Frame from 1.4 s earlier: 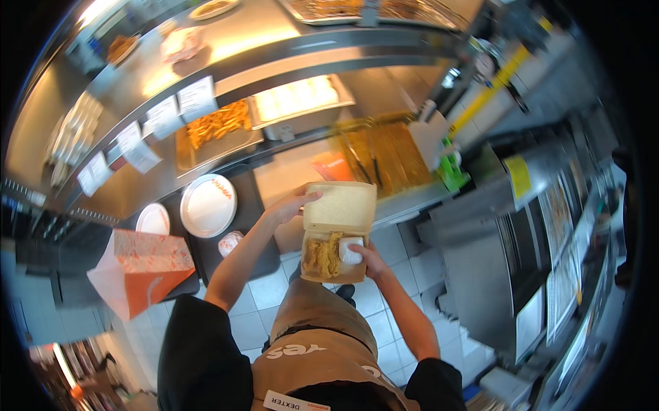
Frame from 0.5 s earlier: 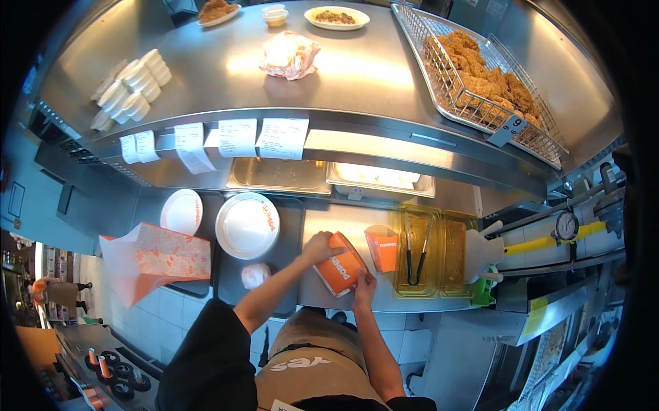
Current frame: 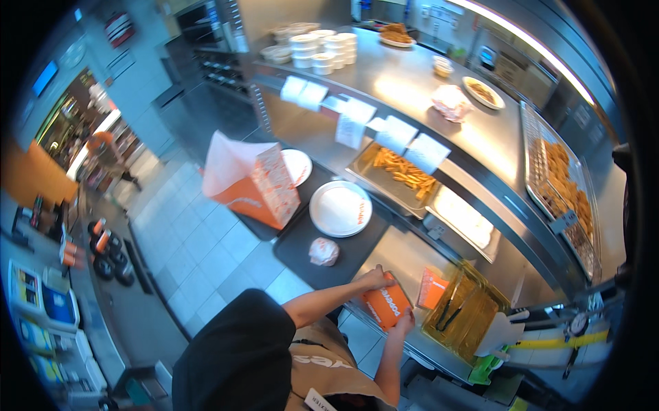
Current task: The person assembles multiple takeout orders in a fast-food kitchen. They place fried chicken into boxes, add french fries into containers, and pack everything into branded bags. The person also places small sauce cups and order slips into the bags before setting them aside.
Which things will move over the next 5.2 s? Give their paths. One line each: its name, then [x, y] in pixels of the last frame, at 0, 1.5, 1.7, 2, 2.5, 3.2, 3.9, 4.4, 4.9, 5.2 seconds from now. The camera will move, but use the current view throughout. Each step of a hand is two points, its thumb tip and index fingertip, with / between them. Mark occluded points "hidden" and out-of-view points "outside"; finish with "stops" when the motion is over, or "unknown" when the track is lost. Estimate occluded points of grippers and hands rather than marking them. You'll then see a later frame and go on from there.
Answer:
orange clamshell chicken box: [387, 302] [241, 200] [241, 193] [243, 182] stops
orange and white paper bag: [250, 183] [250, 194] [256, 206] [256, 206] [256, 206] [256, 206] [256, 206] [255, 192] [250, 181] [250, 181]
small lidded sauce cup: [442, 70] [442, 70] [442, 70] [442, 70] [445, 69] [413, 94] hidden hidden hidden [265, 141]
paper-wrapped sandwich: [451, 104] [451, 104] [451, 104] [456, 109] [464, 115] stops
left hand: [395, 282]/[381, 272] [267, 199]/[279, 204] [258, 199]/[271, 205] [244, 132]/[252, 137] [436, 73]/[440, 71] [409, 104]/[412, 91] [231, 172]/[256, 163] [288, 204]/[303, 195] [241, 176]/[270, 163] [247, 169]/[288, 141]
right hand: [407, 307]/[405, 306] [266, 181]/[276, 151] [296, 168]/[305, 144] [441, 114]/[462, 97] [462, 133]/[475, 98] [411, 141]/[423, 135] [241, 180]/[255, 168] [249, 201]/[250, 197] [264, 163]/[281, 155] [267, 156]/[289, 150]

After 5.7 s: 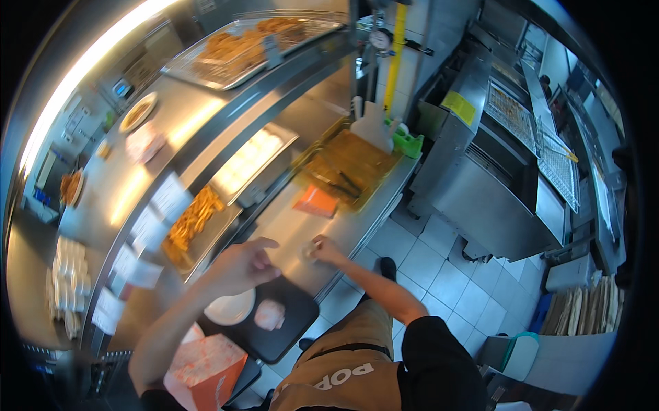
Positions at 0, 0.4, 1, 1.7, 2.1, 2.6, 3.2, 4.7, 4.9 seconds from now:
orange and white paper bag: [204, 372] [204, 372] [204, 372] [204, 372] [204, 372] [204, 372] [204, 372] [191, 384] [197, 383]
small lidded sauce cup: [311, 252] [308, 241] [308, 241] [308, 241] [315, 243] [298, 249] outside hidden hidden
small round paper-wrapped bundle: [270, 314] [270, 314] [270, 314] [270, 314] [270, 314] [270, 314] [270, 314] [175, 382] [222, 358]
left hand: [279, 274]/[277, 243] [408, 147]/[408, 151] [455, 170]/[454, 175] [360, 255]/[356, 246] [304, 252]/[303, 246] [287, 260]/[278, 259] outside/[186, 404] [182, 395]/[172, 374] [217, 365]/[216, 351]
right hand: [309, 255]/[311, 243] [428, 159]/[424, 167] [417, 151]/[415, 158] [377, 212]/[373, 209] [327, 235]/[327, 234] [315, 236]/[311, 232] [195, 409]/[194, 406] [202, 390]/[180, 381] [215, 384]/[210, 382]

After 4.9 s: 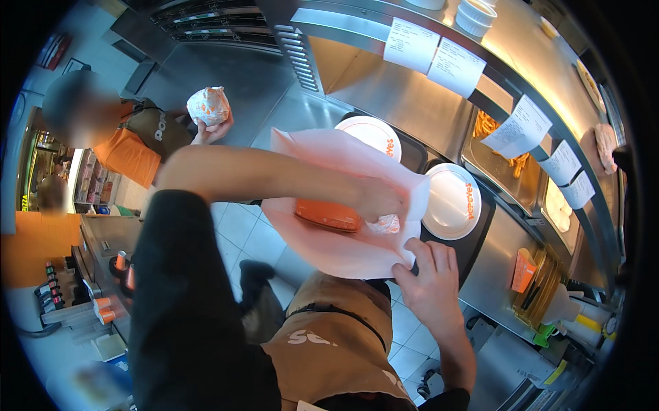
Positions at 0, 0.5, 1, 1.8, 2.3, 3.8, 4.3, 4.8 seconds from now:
orange and white paper bag: [345, 203] [350, 202] [334, 202] [336, 198] [330, 190] [338, 182] stops
small round paper-wrapped bundle: [383, 221] [388, 205] [388, 205] hidden hidden hidden hidden hidden
small round paper-wrapped bundle: [208, 107] [208, 107] [213, 139] hidden hidden hidden hidden hidden
left hand: [371, 216]/[390, 211] [360, 192]/[374, 187] [201, 155]/[222, 131] [368, 201]/[374, 193] [362, 193]/[366, 184] unknown
right hand: [402, 271]/[405, 267] [405, 275]/[405, 272] [397, 273]/[401, 270] [387, 277]/[389, 272] [385, 269]/[387, 264] unknown

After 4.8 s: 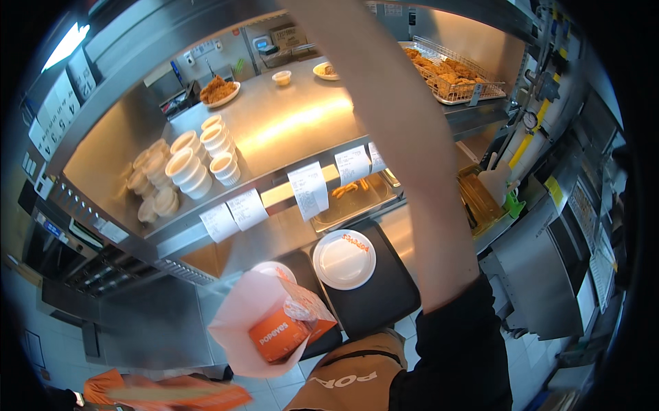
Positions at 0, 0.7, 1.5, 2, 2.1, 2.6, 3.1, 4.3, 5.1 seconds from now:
orange fry carton: [196, 394] [415, 269] [466, 218] [333, 217] [326, 217] [364, 275] [341, 283] [342, 230] [347, 225]
white plastic fry scoop: [494, 183] [494, 183] [494, 183] [494, 183] [497, 184] [409, 243] [344, 230] [341, 207] [341, 206]
left hand: [161, 394]/[150, 359] [422, 278]/[419, 255] [468, 243]/[458, 218] [346, 222]/[340, 220] [340, 216]/[334, 214] [376, 288]/[368, 267] [361, 295]/[348, 275] [357, 237]/[342, 240] [358, 229]/[344, 220]

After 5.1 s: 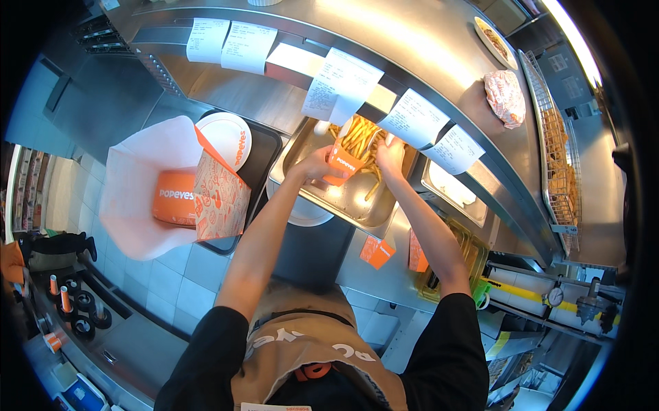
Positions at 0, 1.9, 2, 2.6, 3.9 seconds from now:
orange and white paper bag: [175, 189] [175, 189] [175, 189] [175, 189] [182, 202]
orange fry carton: [344, 161] [347, 183] [347, 185] [158, 175] [233, 224]
left hand: [349, 176]/[347, 154] [345, 205]/[347, 166] [345, 211]/[347, 170] [149, 205]/[158, 164] [133, 250]/[133, 250]
right hand: [383, 138]/[393, 129] [384, 157]/[392, 144] [385, 161]/[390, 149] [134, 129]/[147, 143] [238, 247]/[248, 246]

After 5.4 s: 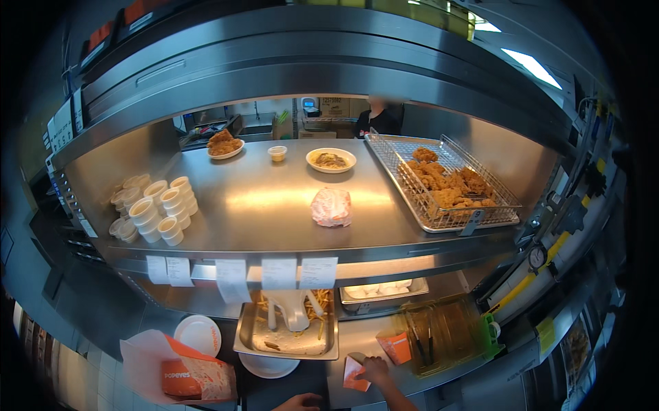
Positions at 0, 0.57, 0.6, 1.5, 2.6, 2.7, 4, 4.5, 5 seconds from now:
orange fry carton: [356, 373] [310, 390] [303, 384] [252, 375] [268, 348] [280, 336] [284, 324] [276, 316] [286, 318]
white plastic fry scoop: [291, 308] [291, 308] [291, 308] [308, 356] [299, 308] [298, 303] hidden [378, 332] [475, 320]
left hand: [320, 409]/[321, 396] [320, 406]/[303, 382] [311, 403]/[293, 381] [261, 382]/[258, 366] [284, 367]/[264, 349] [291, 353]/[270, 339] [297, 338]/[285, 319] [287, 329]/[281, 308] [299, 329]/[291, 316]
right hand: [354, 379]/[367, 365] [322, 373]/[327, 370] [319, 362]/[323, 359] [333, 351]/[337, 349] [318, 305]/[325, 302] [318, 298]/[325, 293] [320, 273]/[324, 271] [396, 347]/[400, 344] [487, 329]/[480, 333]

